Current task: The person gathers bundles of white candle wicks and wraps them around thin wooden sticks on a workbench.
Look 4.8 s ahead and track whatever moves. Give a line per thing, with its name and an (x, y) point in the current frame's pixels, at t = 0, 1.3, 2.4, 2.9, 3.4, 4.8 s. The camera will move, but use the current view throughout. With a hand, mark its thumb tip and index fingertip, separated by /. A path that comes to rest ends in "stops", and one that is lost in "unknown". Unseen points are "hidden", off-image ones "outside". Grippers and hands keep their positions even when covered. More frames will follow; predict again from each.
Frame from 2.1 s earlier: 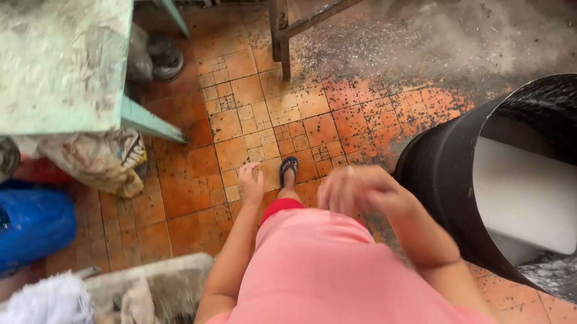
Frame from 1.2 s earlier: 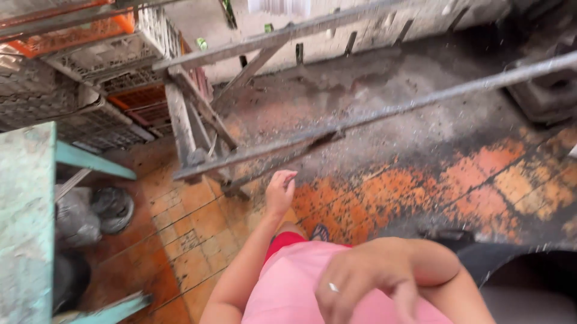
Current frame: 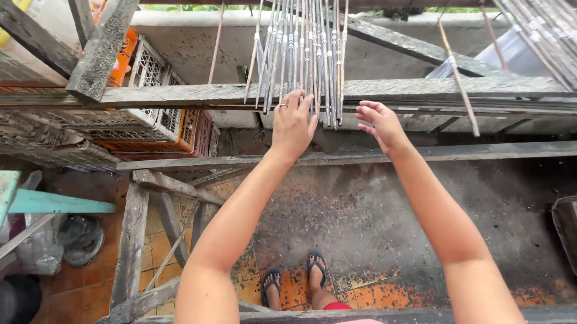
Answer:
bundle of sticks with white candles: (332, 54) (341, 53) (390, 39) (361, 167) outside outside
left hand: (313, 118)/(311, 99) (323, 113)/(322, 95) (439, 61)/(437, 51) (346, 306)/(367, 295) outside outside
right hand: (363, 107)/(362, 104) (338, 91)/(338, 100) (438, 130)/(404, 135) (523, 202)/(432, 120) outside unknown

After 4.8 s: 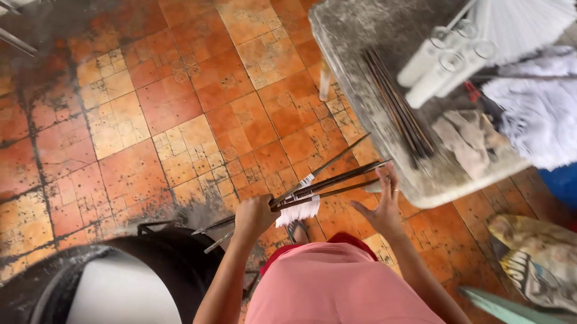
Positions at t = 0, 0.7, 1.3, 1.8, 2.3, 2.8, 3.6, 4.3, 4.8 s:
bundle of sticks with white candles: (299, 193) (272, 65) outside (346, 1) (400, 43) (369, 63) (372, 57) (406, 45) (406, 45)
left hand: (278, 211)/(271, 205) outside outside outside outside outside outside outside (301, 62)/(301, 66)
right hand: (347, 202)/(375, 169) outside outside outside outside outside outside (214, 28)/(210, 38) (218, 70)/(213, 79)

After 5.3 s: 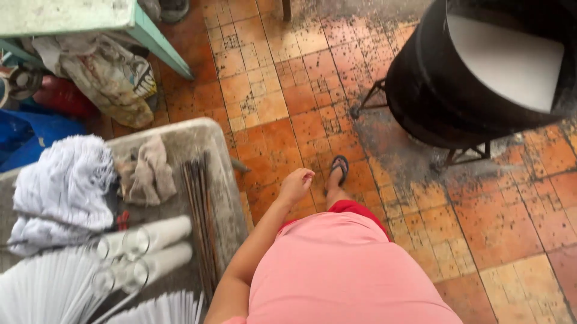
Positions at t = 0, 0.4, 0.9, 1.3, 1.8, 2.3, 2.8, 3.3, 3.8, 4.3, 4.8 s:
left hand: (310, 181)/(313, 177) (287, 92)/(288, 86) outside outside outside outside outside outside outside outside outside
right hand: (400, 223)/(405, 222) (396, 109)/(403, 112) (365, 56)/(369, 54) (396, 8)/(395, 14) outside outside outside outside outside outside outside

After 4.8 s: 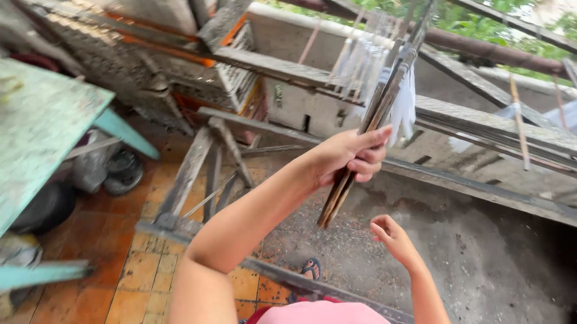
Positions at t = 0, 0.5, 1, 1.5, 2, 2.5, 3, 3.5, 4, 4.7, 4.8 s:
bundle of sticks with white candles: (392, 86) (103, 302) outside outside outside hidden hidden hidden hidden outside outside
left hand: (390, 129)/(379, 146) outside outside outside unknown
right hand: (373, 224)/(371, 226) (226, 273)/(226, 271) outside outside unknown

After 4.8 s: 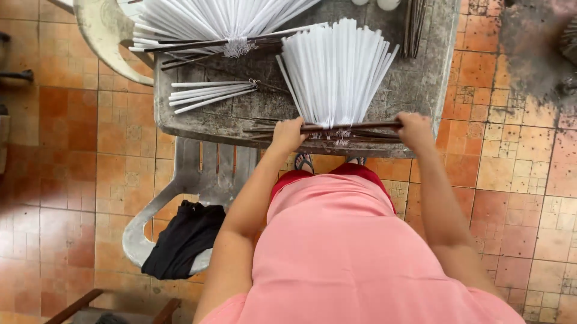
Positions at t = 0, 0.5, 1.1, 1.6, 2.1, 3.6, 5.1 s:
bundle of sticks with white candles: (338, 95) (336, 95) (347, 80) (356, 66) stops
wooden stick with white candles: hidden hidden hidden hidden hidden (337, 80) (373, 25)
left hand: (305, 136)/(302, 127) (302, 141)/(303, 132) (303, 136)/(302, 129) (320, 95)/(299, 93) (327, 102)/(308, 89) (280, 75)/(283, 71) (353, 36)/(332, 34)
right hand: (396, 131)/(396, 123) (397, 138)/(395, 122) (378, 103)/(384, 99) (370, 92)/(387, 84) (378, 97)/(399, 84) (389, 104)/(394, 101) (377, 111)/(375, 105)

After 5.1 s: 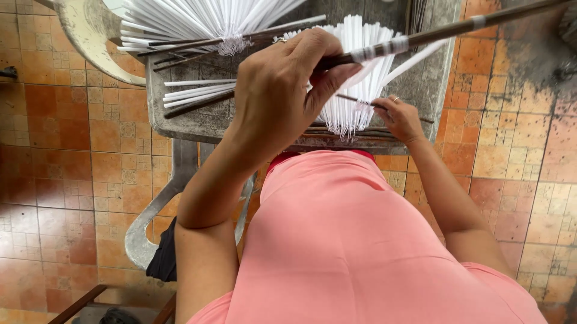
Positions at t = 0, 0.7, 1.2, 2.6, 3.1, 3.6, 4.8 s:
wooden stick with white candles: (379, 50) (353, 51) (330, 51) (323, 38) (371, 37) (408, 28) (389, 6)
thin wooden stick: (365, 103) outside (377, 5) (400, 20) (373, 21) (438, 66) outside
left hand: (357, 62)/(334, 59) (285, 74)/(275, 68) (275, 66)/(259, 67) (282, 45)/(255, 43) (325, 50)/(322, 50) (345, 83)/(340, 71) (355, 59)/(349, 55)
right hand: (376, 109)/(374, 103) outside (469, 16)/(477, 12) (490, 10)/(500, 6) (457, 31)/(460, 21) (484, 79)/(497, 80) (428, 18)/(437, 1)

